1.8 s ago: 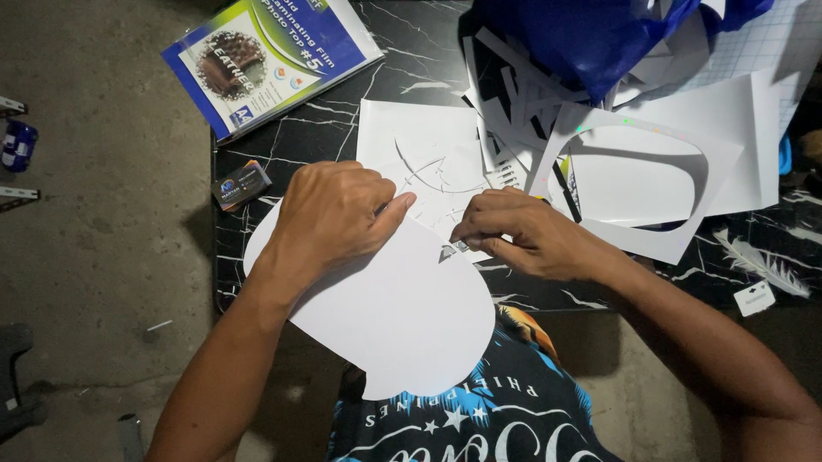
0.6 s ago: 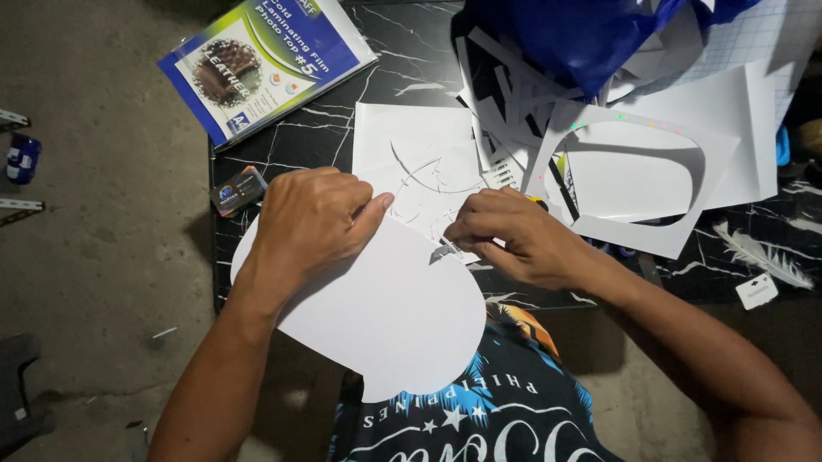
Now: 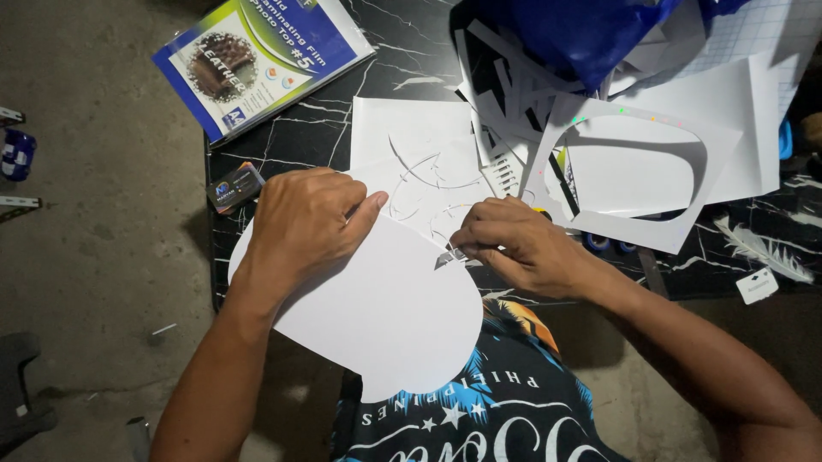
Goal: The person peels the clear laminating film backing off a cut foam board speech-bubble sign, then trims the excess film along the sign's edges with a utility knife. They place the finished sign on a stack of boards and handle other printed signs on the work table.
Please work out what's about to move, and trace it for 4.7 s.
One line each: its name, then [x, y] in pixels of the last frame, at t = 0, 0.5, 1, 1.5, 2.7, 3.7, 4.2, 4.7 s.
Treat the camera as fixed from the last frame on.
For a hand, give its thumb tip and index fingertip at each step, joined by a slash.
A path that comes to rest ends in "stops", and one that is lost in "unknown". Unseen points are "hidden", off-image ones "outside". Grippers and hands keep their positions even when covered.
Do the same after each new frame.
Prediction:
"She's Mine" speech-bubble sign: [361, 294] [361, 295] [359, 295] [353, 295] [345, 281] [367, 290] stops
yellow and black utility knife: [498, 236] [499, 242] [503, 250] [506, 264] [485, 238] [472, 175] [473, 175] [479, 182]
left hand: [379, 194]/[348, 224] [375, 197]/[346, 226] [371, 197]/[340, 227] [358, 199]/[330, 232] [321, 192]/[299, 224] [377, 208]/[361, 236] [383, 209]/[360, 241] [376, 210]/[362, 239]
right hand: [478, 251]/[456, 246] [488, 257]/[461, 255] [487, 264]/[462, 259] [499, 283]/[465, 269] [460, 261]/[447, 235] [433, 187]/[446, 196] [421, 190]/[441, 196] [430, 195]/[449, 202]

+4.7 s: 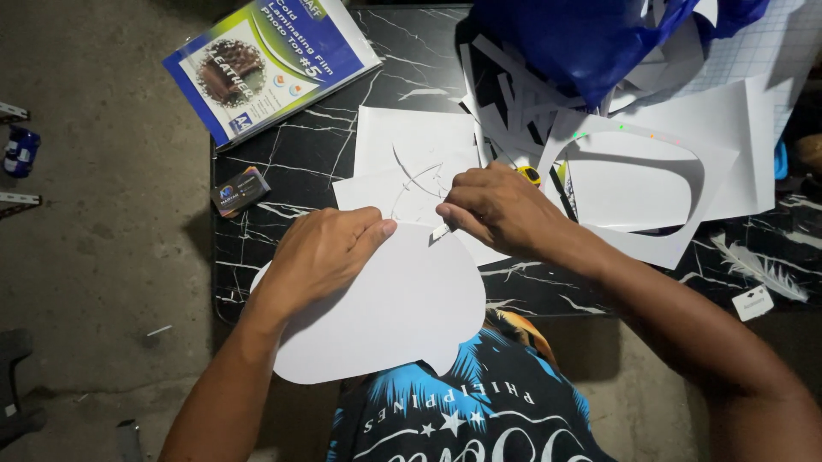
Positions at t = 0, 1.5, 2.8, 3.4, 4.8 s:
"She's Mine" speech-bubble sign: [372, 304] [372, 307] [367, 317] [367, 322] [367, 329]
yellow and black utility knife: [488, 203] [501, 233] [493, 235] [494, 249] [499, 270]
left hand: [388, 225]/[372, 253] [385, 229]/[365, 257] [361, 236]/[339, 275] [356, 240]/[334, 280] [350, 245]/[332, 290]
right hand: [441, 213]/[458, 220] [462, 231]/[474, 244] [447, 232]/[460, 242] [451, 244]/[463, 253] [461, 265]/[473, 274]

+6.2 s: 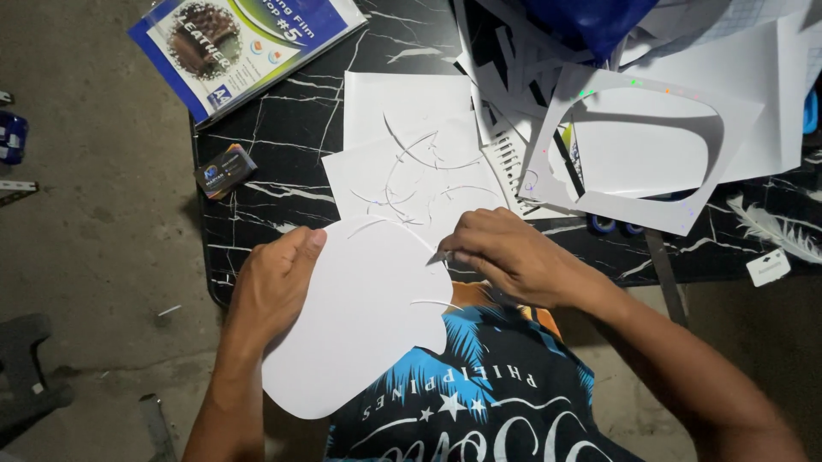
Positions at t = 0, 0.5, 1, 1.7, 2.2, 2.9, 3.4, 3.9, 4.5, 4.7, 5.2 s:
"She's Mine" speech-bubble sign: [352, 314] [353, 314] [355, 315] [354, 315] [351, 314] [353, 316] [352, 316] [353, 316] [349, 317] [346, 303] [343, 206]
yellow and black utility knife: [488, 246] [486, 251] [489, 261] [493, 274] [493, 290] [477, 247] [486, 258] [486, 263] [482, 288] [483, 261] [515, 204]
left hand: [318, 231]/[311, 274] [320, 231]/[314, 274] [323, 232]/[311, 275] [321, 232]/[311, 277] [317, 231]/[310, 275] [318, 235]/[313, 277] [317, 233]/[315, 275] [315, 234]/[313, 274] [311, 232]/[308, 275] [299, 224]/[310, 248] [333, 241]/[352, 219]
right hand: [458, 260]/[446, 254] [465, 259]/[443, 254] [462, 261]/[448, 264] [465, 277]/[454, 275] [470, 297]/[464, 306] [440, 247]/[436, 255] [449, 257]/[438, 268] [450, 261]/[447, 266] [458, 300]/[451, 299] [469, 261]/[451, 261] [489, 202]/[485, 187]

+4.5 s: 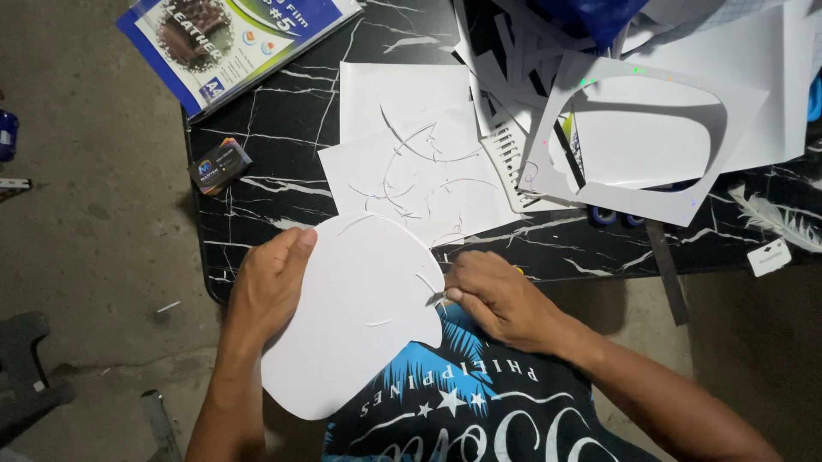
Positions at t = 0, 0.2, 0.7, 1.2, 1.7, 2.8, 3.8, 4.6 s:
"She's Mine" speech-bubble sign: [348, 314] [344, 300] [342, 201] [376, 187] [409, 242] [391, 252] [340, 292] [365, 325]
yellow and black utility knife: [482, 284] [482, 257] [513, 201] [527, 212] [530, 223] [531, 219] [462, 230] [429, 236]
left hand: [309, 228]/[306, 272] [297, 220]/[308, 244] [332, 237]/[351, 215] [354, 266]/[366, 252] [384, 265]/[392, 249] [433, 327]/[453, 304] [325, 227]/[348, 223] [355, 256]/[360, 265]
right hand: [457, 296]/[450, 295] [468, 257]/[450, 257] [487, 199]/[483, 184] [495, 200]/[491, 169] [501, 206]/[484, 204] [502, 211]/[471, 179] [465, 215]/[443, 217] [384, 251]/[387, 250]

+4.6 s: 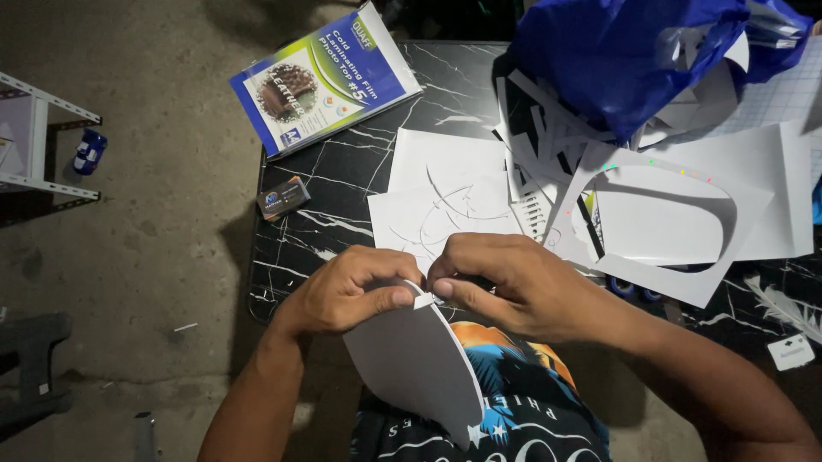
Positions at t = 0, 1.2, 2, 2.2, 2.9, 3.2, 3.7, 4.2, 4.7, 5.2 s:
"She's Mine" speech-bubble sign: [411, 359] [410, 361] [407, 355] [407, 355] [405, 353] [404, 354] [401, 352] [402, 354] [399, 351] [371, 245]
yellow and black utility knife: [478, 285] [480, 294] [489, 318] [494, 329] [493, 329] [496, 339] [508, 353] [497, 331] [507, 359] [540, 281]
left hand: [410, 296]/[409, 305] [406, 300]/[409, 313] [397, 294]/[401, 307] [395, 295]/[397, 308] [393, 295]/[397, 308] [393, 295]/[397, 308] [385, 295]/[391, 303] [389, 294]/[393, 306] [383, 292]/[389, 300] [324, 227]/[332, 223]
right hand: [440, 293]/[439, 294] [441, 302]/[439, 305] [452, 325]/[443, 325] [459, 337]/[456, 341] [458, 338]/[454, 338] [462, 351]/[459, 352] [478, 374]/[474, 372] [457, 353]/[457, 350] [471, 394]/[471, 386] [511, 278]/[502, 257]

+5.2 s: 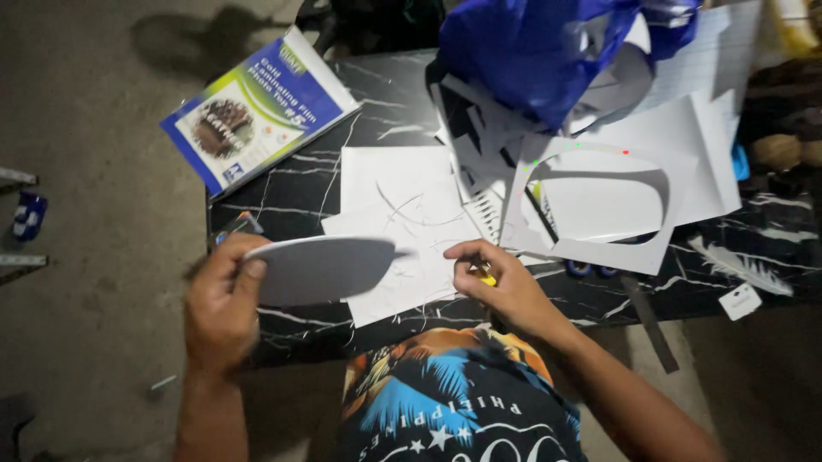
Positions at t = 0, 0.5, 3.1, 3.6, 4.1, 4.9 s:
"She's Mine" speech-bubble sign: [315, 269] [425, 245] outside outside outside outside
yellow and black utility knife: [484, 276] [512, 286] outside outside outside [565, 207]
left hand: [262, 260]/[270, 255] [380, 305]/[383, 288] unknown
right hand: [456, 277]/[447, 259] [483, 267]/[471, 247] outside outside outside [564, 219]/[568, 203]

